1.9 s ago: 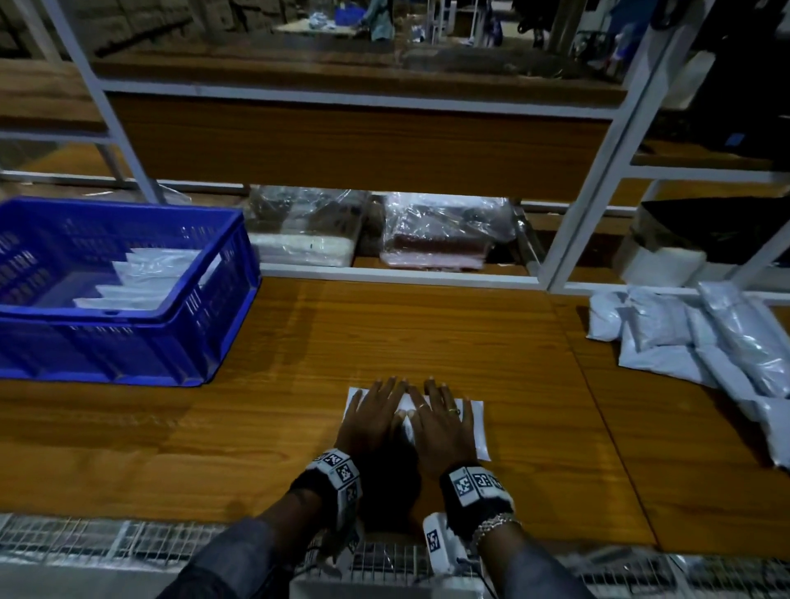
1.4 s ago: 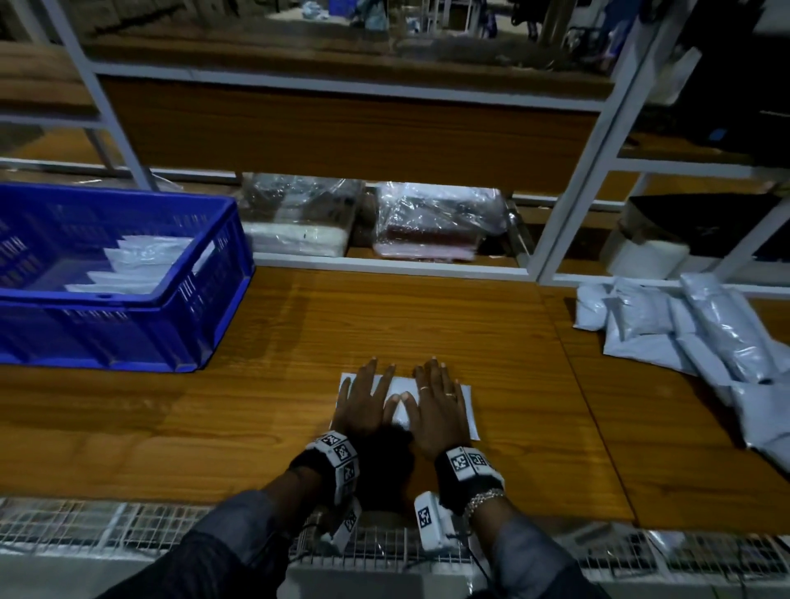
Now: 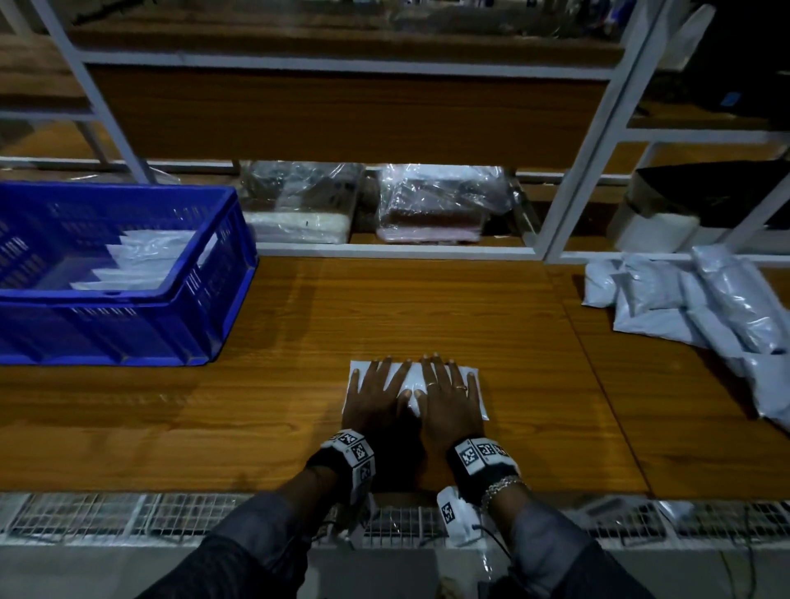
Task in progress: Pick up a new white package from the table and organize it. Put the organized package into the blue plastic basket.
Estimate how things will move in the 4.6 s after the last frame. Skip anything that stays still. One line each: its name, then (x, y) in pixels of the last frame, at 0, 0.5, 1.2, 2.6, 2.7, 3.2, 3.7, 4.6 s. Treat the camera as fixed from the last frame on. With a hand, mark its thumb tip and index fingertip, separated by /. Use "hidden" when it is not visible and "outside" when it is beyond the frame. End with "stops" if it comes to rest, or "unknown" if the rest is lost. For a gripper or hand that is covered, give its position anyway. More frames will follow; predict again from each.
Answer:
white plastic package: (413, 388) (414, 386) (414, 388) (413, 385) (414, 385) (415, 383) (410, 384) (178, 337)
left hand: (407, 396)/(406, 381) (403, 386)/(386, 362) (405, 404)/(400, 382) (404, 395)/(392, 368) (402, 413)/(403, 374) (407, 397)/(405, 371) (385, 404)/(399, 362) (129, 354)/(129, 331)
right hand: (420, 390)/(427, 359) (431, 385)/(450, 356) (422, 394)/(422, 359) (430, 392)/(429, 355) (432, 390)/(427, 355) (423, 393)/(426, 359) (433, 396)/(425, 358) (206, 360)/(227, 331)

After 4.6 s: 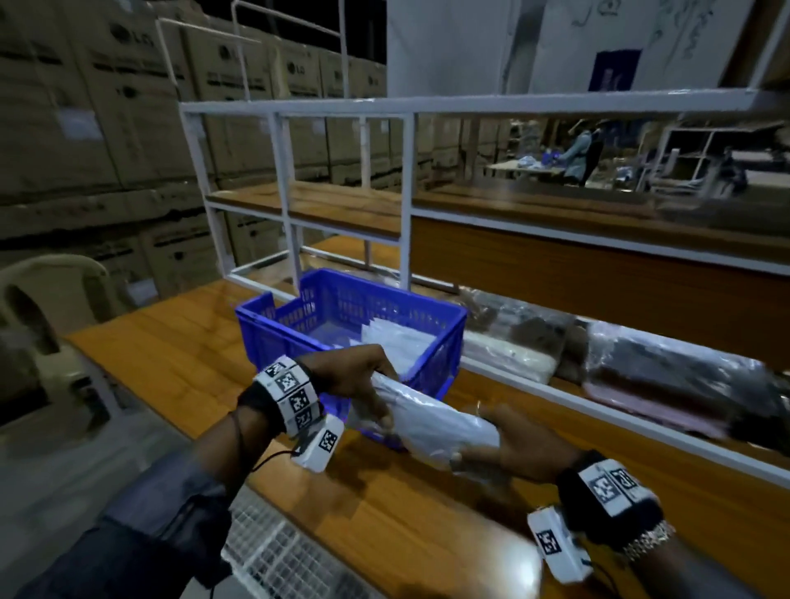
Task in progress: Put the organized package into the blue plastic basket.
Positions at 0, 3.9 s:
white plastic package: (426, 424) (370, 370)
left hand: (388, 421)/(389, 403) (344, 368)/(350, 370)
right hand: (450, 457)/(462, 436) (394, 378)/(386, 387)

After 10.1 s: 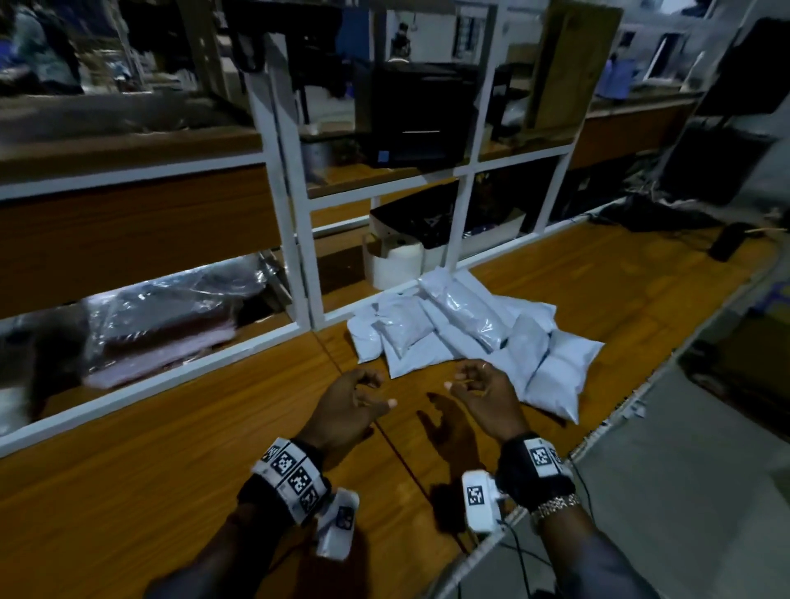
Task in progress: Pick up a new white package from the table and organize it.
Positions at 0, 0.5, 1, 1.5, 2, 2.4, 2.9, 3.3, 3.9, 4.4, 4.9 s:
white plastic package: (464, 309) (454, 298) (429, 300) (306, 398) (152, 585) outside outside outside outside stops
left hand: (395, 400)/(385, 384) (419, 326)/(413, 309) (377, 350)/(371, 320) (269, 448)/(234, 400) outside outside outside/(115, 592) outside/(124, 592) outside outside/(88, 585) outside/(148, 593)
right hand: (446, 384)/(454, 371) (451, 330)/(481, 305) (431, 336)/(456, 310) (330, 446)/(347, 394) outside/(194, 512) outside/(135, 569) outside/(151, 564) outside/(159, 546) (157, 584)/(199, 507) (170, 579)/(214, 509) outside/(158, 551)

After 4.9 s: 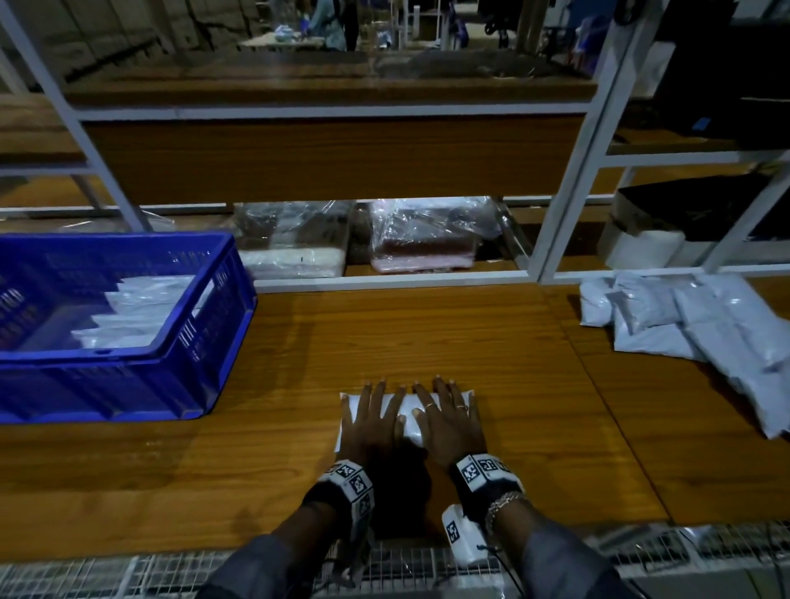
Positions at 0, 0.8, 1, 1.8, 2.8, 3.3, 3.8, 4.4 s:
left hand: (401, 427)/(401, 406) (367, 433)/(372, 400) (366, 423)/(356, 403) (387, 423)/(385, 411) (386, 413)/(376, 377) (397, 416)/(388, 413) (391, 422)/(377, 397) (394, 429)/(391, 412)
right hand: (419, 410)/(418, 382) (441, 435)/(433, 406) (451, 411)/(454, 410) (414, 414)/(410, 385) (418, 404)/(423, 373) (406, 412)/(404, 385) (417, 415)/(444, 381) (408, 419)/(408, 386)

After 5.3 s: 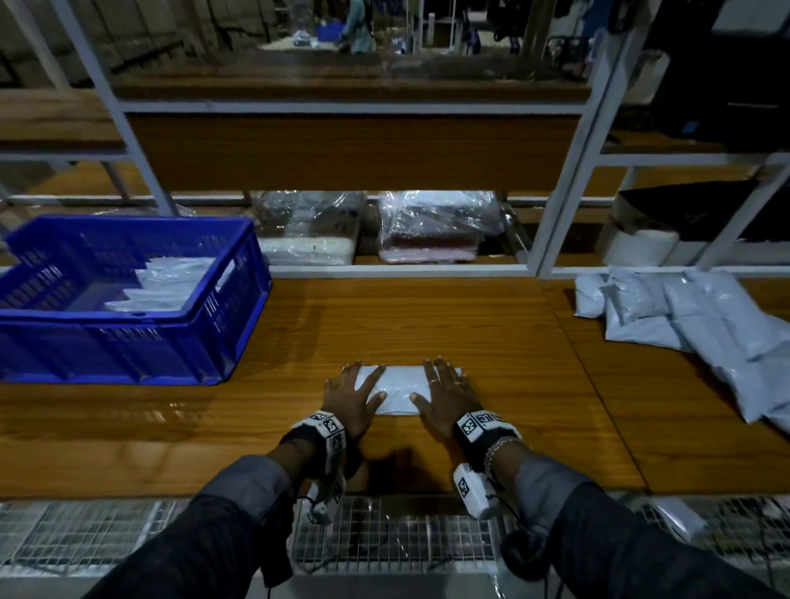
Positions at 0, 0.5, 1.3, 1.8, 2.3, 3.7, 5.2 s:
left hand: (383, 392)/(381, 364) (392, 409)/(389, 372) (397, 402)/(389, 382) (391, 400)/(379, 360) (393, 404)/(380, 384) (390, 386)/(392, 371) (384, 393)/(384, 381)
right hand: (413, 392)/(428, 359) (410, 410)/(409, 368) (401, 403)/(402, 367) (401, 399)/(412, 363) (394, 412)/(412, 365) (398, 387)/(399, 363) (400, 394)/(400, 365)

